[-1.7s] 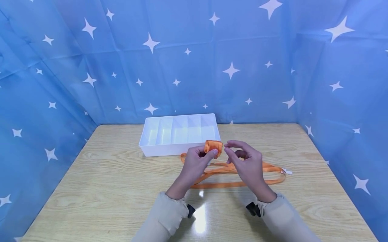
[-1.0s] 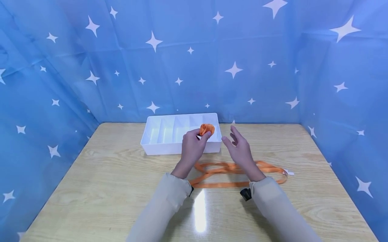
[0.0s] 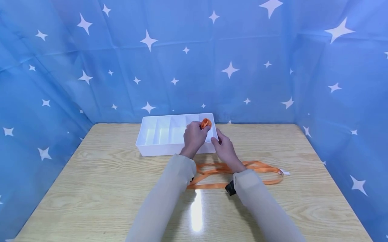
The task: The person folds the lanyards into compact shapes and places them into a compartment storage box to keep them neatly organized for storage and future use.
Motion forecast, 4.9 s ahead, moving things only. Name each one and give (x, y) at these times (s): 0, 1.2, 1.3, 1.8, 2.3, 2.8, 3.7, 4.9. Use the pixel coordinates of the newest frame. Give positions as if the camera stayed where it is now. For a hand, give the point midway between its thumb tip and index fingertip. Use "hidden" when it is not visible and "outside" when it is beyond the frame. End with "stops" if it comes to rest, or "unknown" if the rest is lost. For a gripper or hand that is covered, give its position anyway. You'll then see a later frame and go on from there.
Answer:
orange lanyard: (206, 124) (211, 129) (212, 130) (210, 131) (209, 132) stops
left hand: (213, 128) (215, 135) (215, 135) (214, 129) (212, 130) (211, 132) (216, 140) (217, 167)
right hand: (218, 132) (220, 132) (220, 132) (219, 133) (218, 133) (219, 134) (227, 132) (240, 162)

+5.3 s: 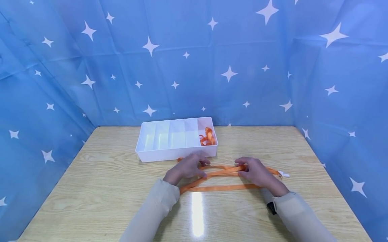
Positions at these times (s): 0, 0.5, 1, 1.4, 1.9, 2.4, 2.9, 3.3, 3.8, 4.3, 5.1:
orange lanyard: (229, 169) (228, 169) (228, 169) (227, 166) (227, 159) (225, 153) (221, 157) (224, 150) (223, 148) (219, 146) (213, 135)
left hand: (214, 171) (210, 171) (209, 172) (207, 167) (206, 158) (210, 151) (215, 144) (219, 142) (220, 140) (220, 142) (203, 129)
right hand: (241, 168) (243, 169) (242, 170) (244, 167) (247, 161) (245, 159) (238, 158) (228, 158) (222, 159) (220, 153) (227, 148)

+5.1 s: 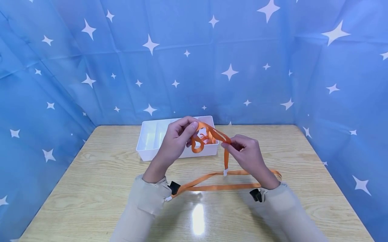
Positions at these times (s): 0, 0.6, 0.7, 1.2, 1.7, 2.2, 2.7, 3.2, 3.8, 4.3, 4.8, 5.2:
orange lanyard: (216, 134) (214, 130) (215, 129) (225, 135) (225, 138) (222, 132) (218, 135) (215, 137) (219, 137) (229, 136) (231, 143) (227, 140)
left hand: (204, 128) (199, 128) (201, 131) (211, 149) (221, 160) (220, 150) (219, 146) (210, 139) (203, 137) (210, 151) (227, 165) (231, 164)
right hand: (228, 147) (235, 140) (239, 138) (251, 128) (247, 126) (240, 131) (233, 138) (233, 147) (240, 136) (244, 127) (240, 126) (238, 127)

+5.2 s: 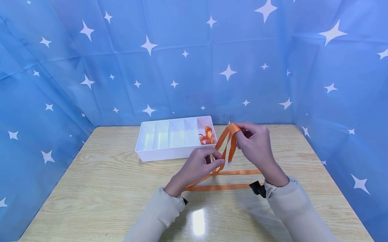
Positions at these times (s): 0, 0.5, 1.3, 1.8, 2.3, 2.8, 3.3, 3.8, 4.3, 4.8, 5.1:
orange lanyard: (226, 140) (226, 143) (221, 140) (221, 144) (220, 147) (220, 148) (221, 148) (223, 151) stops
left hand: (229, 164) (229, 162) (224, 152) (221, 143) (224, 145) (227, 151) (226, 149) (226, 151) (231, 157) stops
right hand: (237, 127) (234, 131) (232, 136) (232, 134) (230, 134) stops

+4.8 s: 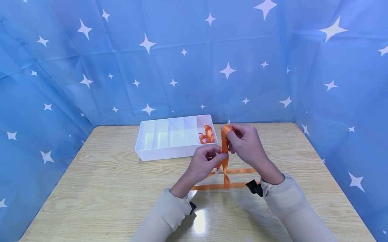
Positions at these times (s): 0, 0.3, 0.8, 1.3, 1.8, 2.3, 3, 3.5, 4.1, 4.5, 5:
orange lanyard: (225, 153) (225, 152) (223, 151) (221, 146) (218, 151) (215, 155) (216, 157) (214, 155) stops
left hand: (231, 156) (232, 156) (230, 156) (224, 149) (217, 141) (217, 137) (220, 140) (218, 139) (218, 138) stops
right hand: (229, 133) (228, 133) (225, 134) (228, 142) (226, 158) (224, 167) (217, 161) (217, 163) (216, 160) (215, 162) (213, 162)

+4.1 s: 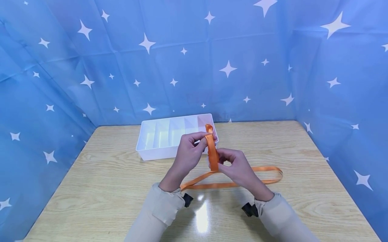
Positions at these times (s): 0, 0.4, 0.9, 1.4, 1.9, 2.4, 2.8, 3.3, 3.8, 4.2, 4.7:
orange lanyard: (213, 153) (213, 153) (212, 152) (212, 153) (213, 155) (217, 155) (220, 154) (221, 149) (221, 149) (218, 150) (216, 152)
left hand: (218, 137) (217, 137) (216, 136) (214, 135) (213, 134) (218, 139) (222, 146) (222, 147) (221, 151) (221, 156) (222, 156)
right hand: (216, 160) (215, 161) (213, 161) (215, 165) (216, 166) (219, 162) (221, 157) (223, 150) (223, 150) (220, 152) (219, 155)

